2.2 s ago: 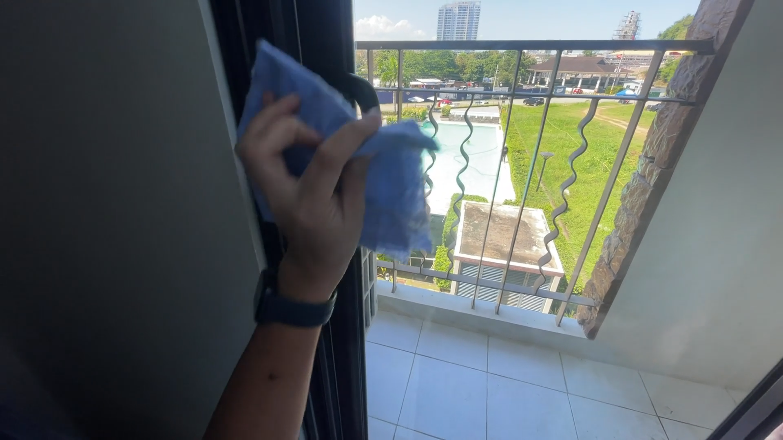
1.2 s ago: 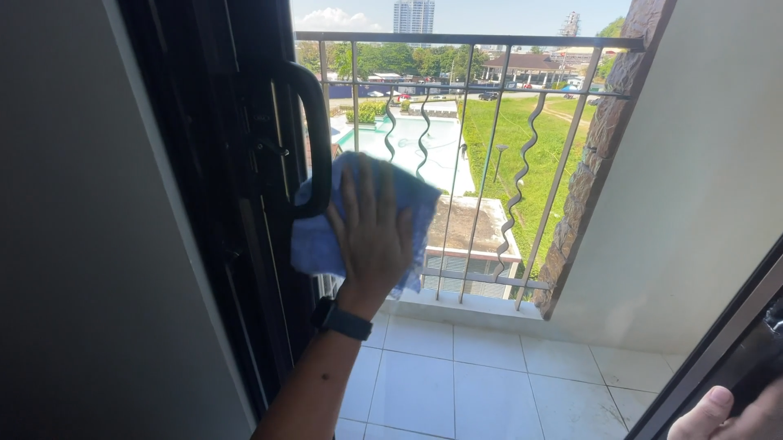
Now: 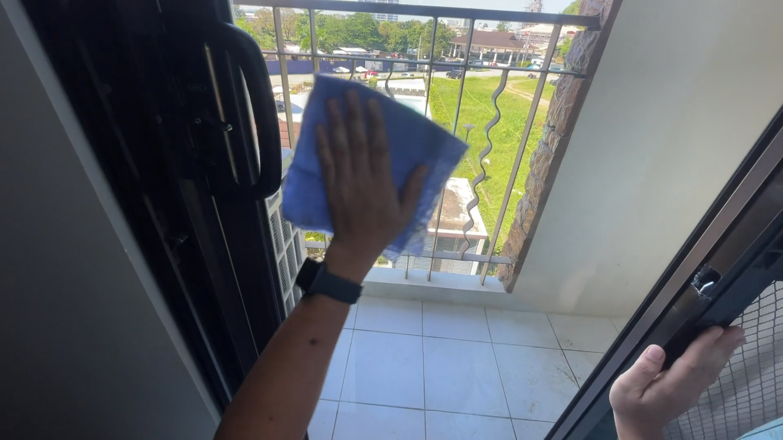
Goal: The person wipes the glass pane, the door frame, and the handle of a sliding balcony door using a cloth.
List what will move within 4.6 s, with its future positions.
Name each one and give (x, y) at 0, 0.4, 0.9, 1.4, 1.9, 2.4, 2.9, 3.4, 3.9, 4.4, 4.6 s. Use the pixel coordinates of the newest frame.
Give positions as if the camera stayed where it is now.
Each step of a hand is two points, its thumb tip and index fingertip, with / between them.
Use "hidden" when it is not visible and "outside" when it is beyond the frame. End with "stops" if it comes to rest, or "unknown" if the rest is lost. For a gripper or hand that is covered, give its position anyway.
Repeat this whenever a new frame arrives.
blue cleaning cloth: (369, 164) (385, 252) (382, 105) (388, 228) (597, 277) (401, 206) (451, 325) (467, 100) (434, 301) (564, 108) (622, 198)
left hand: (431, 166)/(374, 107) (434, 262)/(406, 209) (449, 98)/(385, 35) (449, 245)/(436, 191) (634, 308)/(671, 259) (461, 223)/(458, 168) (484, 340)/(509, 308) (538, 114)/(515, 34) (475, 313)/(495, 276) (631, 119)/(627, 32) (682, 225)/(714, 164)
right hand: (660, 350)/(718, 334) (660, 349)/(717, 330) (660, 352)/(717, 333) (655, 353)/(713, 336) (649, 360)/(712, 343) (640, 356)/(699, 338) (645, 353)/(704, 335) (644, 353)/(701, 335) (647, 354)/(707, 336) (647, 356)/(707, 340) (647, 359)/(709, 343)

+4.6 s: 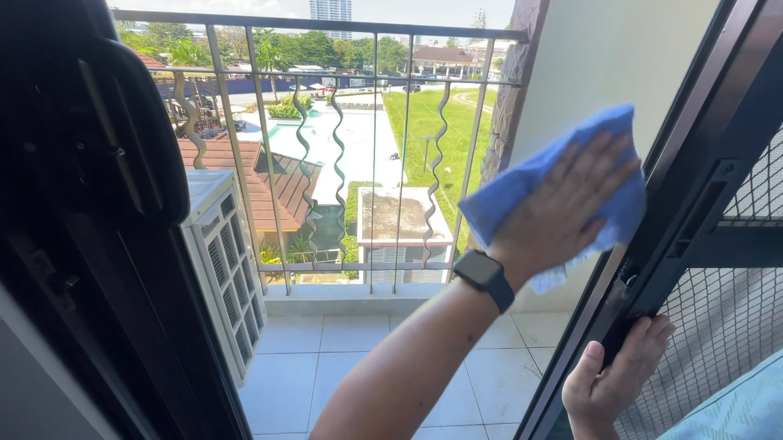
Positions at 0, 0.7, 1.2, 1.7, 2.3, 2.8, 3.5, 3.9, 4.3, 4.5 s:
blue cleaning cloth: (560, 196) (419, 349) (375, 168) (284, 232) (270, 322) (271, 241) (287, 367) (345, 284) (284, 299) (353, 242)
left hand: (613, 216)/(633, 159) (437, 369)/(472, 341) (433, 183)/(421, 117) (345, 239)/(326, 185) (318, 311)/(276, 275) (317, 226)/(253, 189) (333, 359)/(294, 328) (399, 288)/(368, 243) (344, 291)/(293, 251) (410, 250)/(371, 199)
right hand: (598, 345)/(647, 323) (602, 346)/(649, 322) (605, 342)/(653, 319) (606, 340)/(653, 315) (609, 342)/(655, 307) (617, 341)/(655, 314) (620, 353)/(663, 322) unknown

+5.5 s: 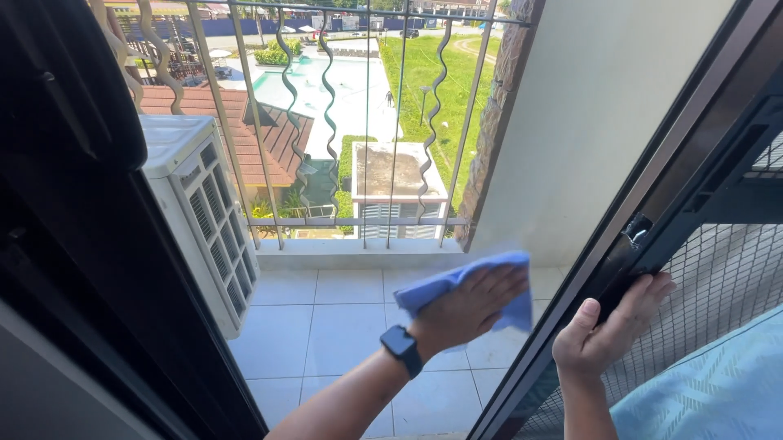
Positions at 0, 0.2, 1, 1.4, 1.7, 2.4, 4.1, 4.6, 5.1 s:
blue cleaning cloth: (470, 297) (415, 316) (425, 341) (465, 144) (491, 276) (369, 268) (323, 304) (268, 326) (216, 221)
left hand: (502, 307)/(527, 276) (449, 328)/(475, 299) (440, 349)/(477, 331) (531, 179)/(535, 107) (513, 298)/(552, 263) (414, 287)/(417, 245) (366, 316)/(371, 280) (310, 317)/(266, 293) (267, 203)/(197, 165)
right hand: (596, 302)/(649, 280) (593, 301)/(645, 279) (591, 305)/(644, 284) (593, 307)/(646, 285) (592, 302)/(646, 282) (602, 305)/(654, 283) (619, 310)/(672, 287) (633, 298)/(619, 343) (619, 291)/(605, 334)

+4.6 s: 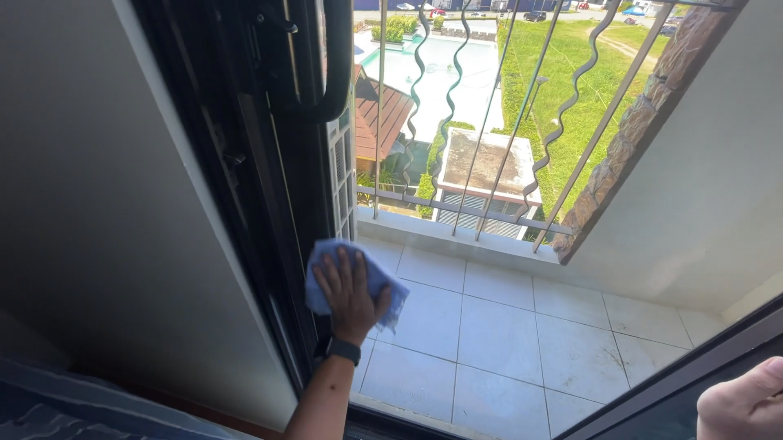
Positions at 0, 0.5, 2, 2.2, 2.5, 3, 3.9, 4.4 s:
blue cleaning cloth: (355, 284) (336, 177) (384, 239) (500, 257) (418, 346) (563, 270) (579, 219) (454, 160)
left hand: (392, 286)/(358, 253) (381, 169)/(331, 123) (438, 253)/(407, 209) (545, 282)/(536, 237) (453, 365)/(463, 342) (616, 298)/(625, 248) (631, 248)/(672, 193) (515, 172)/(476, 85)
right hand: outside/(749, 413) (764, 352)/(729, 397) unknown

